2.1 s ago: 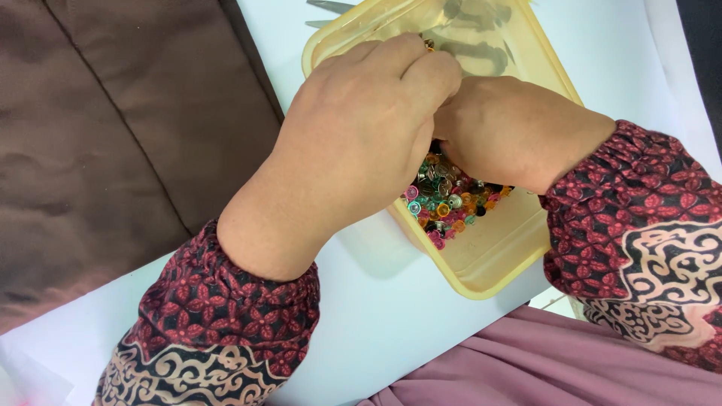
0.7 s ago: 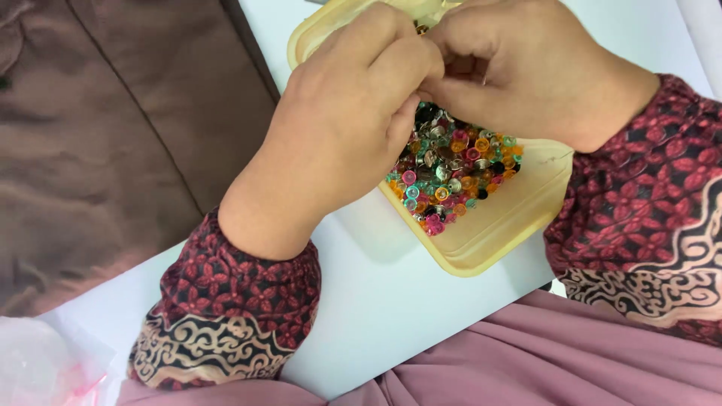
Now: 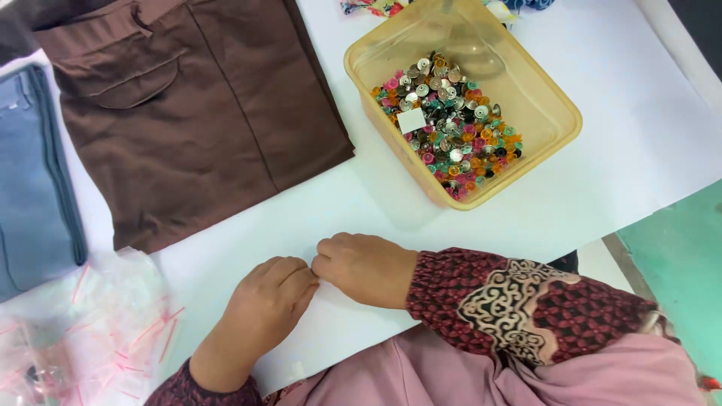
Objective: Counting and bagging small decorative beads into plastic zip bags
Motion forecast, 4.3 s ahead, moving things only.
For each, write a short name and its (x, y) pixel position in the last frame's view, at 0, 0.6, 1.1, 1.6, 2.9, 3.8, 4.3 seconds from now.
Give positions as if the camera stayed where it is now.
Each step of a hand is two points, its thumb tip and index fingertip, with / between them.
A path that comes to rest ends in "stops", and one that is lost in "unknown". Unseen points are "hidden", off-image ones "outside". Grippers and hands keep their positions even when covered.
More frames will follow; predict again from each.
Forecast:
orange bead: hidden hidden hidden hidden hidden (405, 82) (263, 249)
orange bead: hidden hidden hidden hidden hidden (439, 85) (281, 245)
left hand: (312, 280)/(310, 280) (380, 167)/(383, 162) (407, 121)/(412, 111) (405, 93)/(433, 62) (387, 102)/(413, 96) (402, 91)/(413, 78) (266, 257)/(266, 245)
right hand: (334, 269)/(331, 275) (453, 114)/(458, 133) (431, 114)/(432, 121) (424, 91)/(429, 62) (457, 139)/(457, 139) (442, 90)/(443, 84) (286, 249)/(279, 244)

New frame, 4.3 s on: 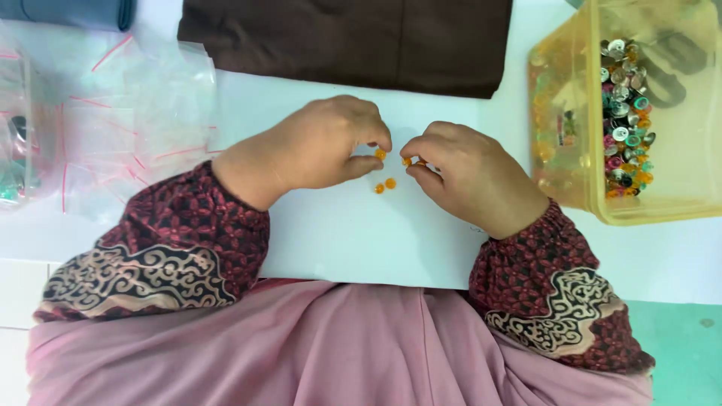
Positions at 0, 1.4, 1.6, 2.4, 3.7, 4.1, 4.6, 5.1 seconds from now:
orange bead: hidden hidden hidden hidden (695, 39) outside (679, 95) (657, 94)
left hand: (378, 164)/(386, 151) (616, 181)/(621, 173) (596, 208)/(585, 177) (651, 69)/(670, 77) (668, 43)/(699, 43) outside (655, 90)/(679, 104) (642, 88)/(661, 103)
right hand: (410, 168)/(405, 159) (682, 109)/(653, 91) (651, 131)/(604, 119) (645, 117)/(628, 129) (637, 105)/(594, 92) (637, 105)/(634, 115) (615, 120)/(619, 119) (634, 118)/(625, 118)

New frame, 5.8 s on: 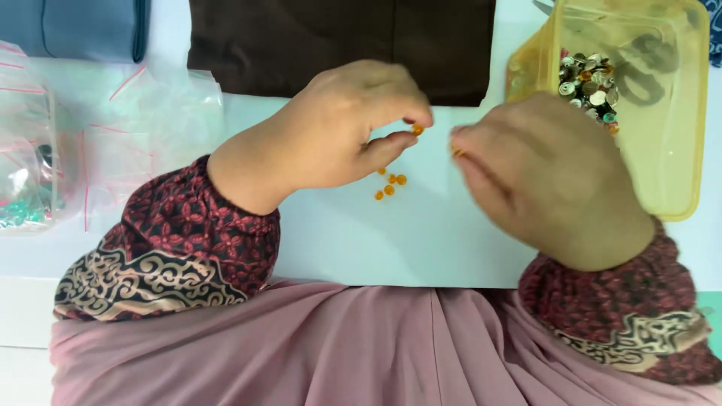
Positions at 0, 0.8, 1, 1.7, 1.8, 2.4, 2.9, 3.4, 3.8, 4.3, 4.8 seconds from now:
small clear zip bag with red seal: hidden hidden hidden hidden hidden hidden (180, 117) (153, 114) (320, 60) (374, 44) (352, 52)
orange bead: (417, 130) (370, 166) (365, 163) hidden hidden hidden hidden hidden (375, 171) stops
orange bead: (457, 152) (394, 163) stops
left hand: (413, 130)/(421, 130) (362, 178)/(371, 156) (355, 170)/(358, 154) (369, 180)/(372, 163) (367, 180)/(370, 164) (198, 211)/(181, 191) (193, 201)/(163, 172) (183, 198)/(152, 171) (302, 108)/(255, 15) (341, 66)/(333, 59) (368, 90)/(366, 85)
right hand: (461, 147)/(461, 139) (398, 157)/(389, 157) (401, 160)/(382, 153) (411, 157)/(396, 138) (418, 136)/(410, 122) (220, 163)/(212, 163) (186, 145)/(177, 139) (193, 98)/(190, 106) (383, 30)/(384, 37) (378, 75)/(379, 71) (351, 102)/(356, 76)

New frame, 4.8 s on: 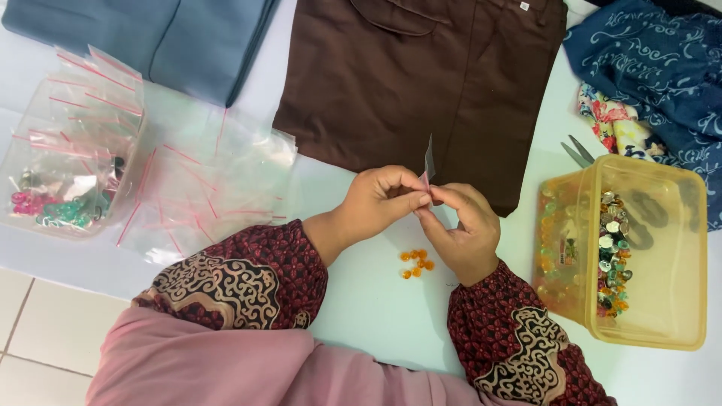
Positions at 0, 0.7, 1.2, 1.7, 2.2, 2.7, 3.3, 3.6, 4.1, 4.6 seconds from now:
small clear zip bag with red seal: (429, 166) (413, 165) (415, 163) (423, 173) (427, 180) (448, 181) (446, 193) (435, 203) (437, 212) (436, 218)
left hand: (432, 197)/(431, 192) (433, 198)/(429, 195) (427, 194)/(429, 198) (421, 202)/(416, 207) (440, 215)/(440, 213) (421, 184)/(420, 166) (448, 220)/(459, 183) (454, 211)/(455, 190) (456, 230)/(453, 196) (447, 225)/(447, 202)
right hand: (417, 204)/(429, 186) (430, 197)/(430, 188) (420, 204)/(430, 186) (447, 188)/(442, 188) (452, 194)/(451, 191) (467, 199)/(470, 201) (456, 203)/(459, 205) (440, 210)/(447, 212) stops

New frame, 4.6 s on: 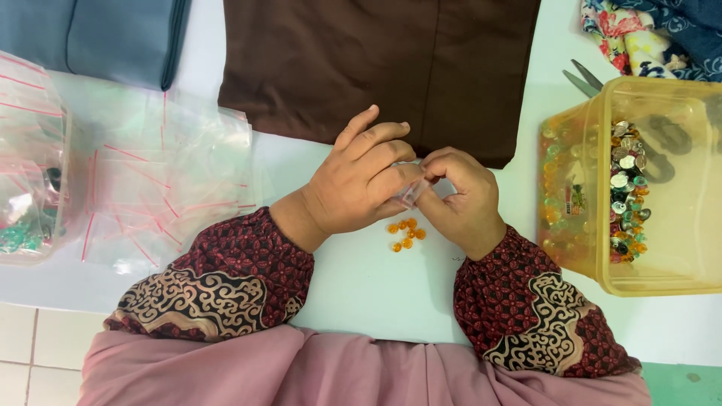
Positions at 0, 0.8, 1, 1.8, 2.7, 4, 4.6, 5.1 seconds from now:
small clear zip bag with red seal: (411, 189) (416, 178) (419, 180) (402, 173) (408, 189) (396, 143) (436, 189) (387, 104)
orange bead: (420, 233) (420, 233) (420, 233) (421, 226) (435, 193) hidden hidden hidden
left hand: (420, 198)/(418, 169) (426, 183)/(429, 165) (425, 185)/(429, 164) (419, 197)/(412, 142) (423, 213)/(425, 156) (395, 190)/(428, 120) (438, 233)/(477, 166) (388, 124)/(415, 52)
right hand: (421, 180)/(426, 183) (426, 176)/(435, 184) (428, 174)/(434, 181) (417, 232)/(410, 227) (432, 193)/(433, 180) (405, 233)/(411, 241) (495, 194)/(506, 186) (481, 190)/(492, 163)

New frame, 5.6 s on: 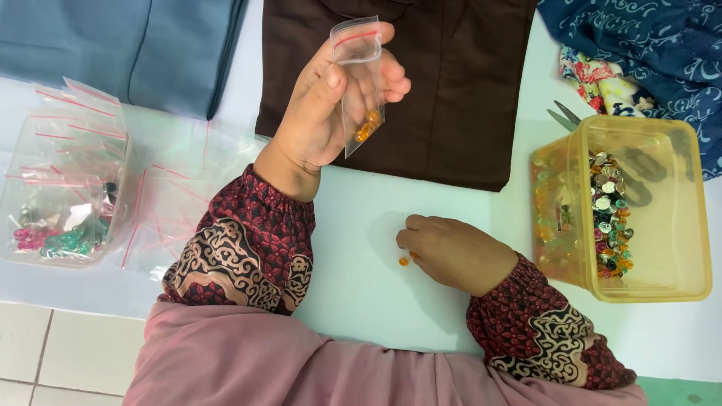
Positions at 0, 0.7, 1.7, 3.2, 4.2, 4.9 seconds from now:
small clear zip bag with red seal: (360, 88) (441, 183) (406, 116) (435, 160) (444, 148) (437, 142)
orange bead: (436, 227) (476, 187) hidden hidden hidden hidden
left hand: (337, 75)/(386, 33) (440, 212)/(473, 171) (406, 156)/(426, 88) (437, 200)/(460, 138) (431, 131)/(428, 129) (423, 133)/(418, 139)
right hand: (418, 254)/(421, 257) (474, 193)/(477, 176) (419, 252)/(415, 263) (463, 165)/(468, 143) (487, 144)/(505, 119) (472, 140)/(474, 146)

